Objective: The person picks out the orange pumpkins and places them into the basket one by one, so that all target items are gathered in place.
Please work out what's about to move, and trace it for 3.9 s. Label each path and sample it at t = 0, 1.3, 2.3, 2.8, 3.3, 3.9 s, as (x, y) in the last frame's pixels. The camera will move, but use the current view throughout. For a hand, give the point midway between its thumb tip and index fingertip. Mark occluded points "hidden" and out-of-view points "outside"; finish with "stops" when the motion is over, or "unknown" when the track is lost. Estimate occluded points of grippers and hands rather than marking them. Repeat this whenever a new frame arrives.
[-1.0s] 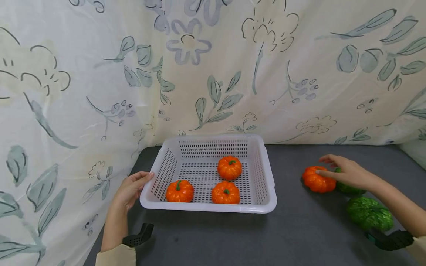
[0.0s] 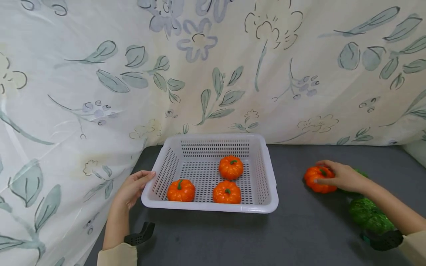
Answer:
orange pumpkin: (321, 180) (315, 180) (331, 198) (329, 192) (320, 184) (302, 165)
right hand: (317, 173) (311, 178) (323, 192) (321, 186) (312, 178) (294, 162)

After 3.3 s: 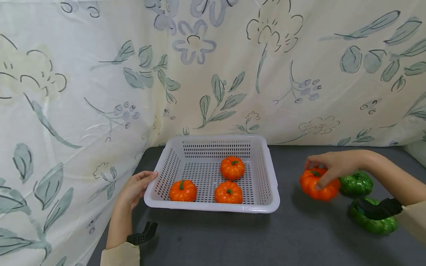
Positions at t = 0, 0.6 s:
orange pumpkin: (320, 184) (302, 166)
right hand: (312, 179) (294, 162)

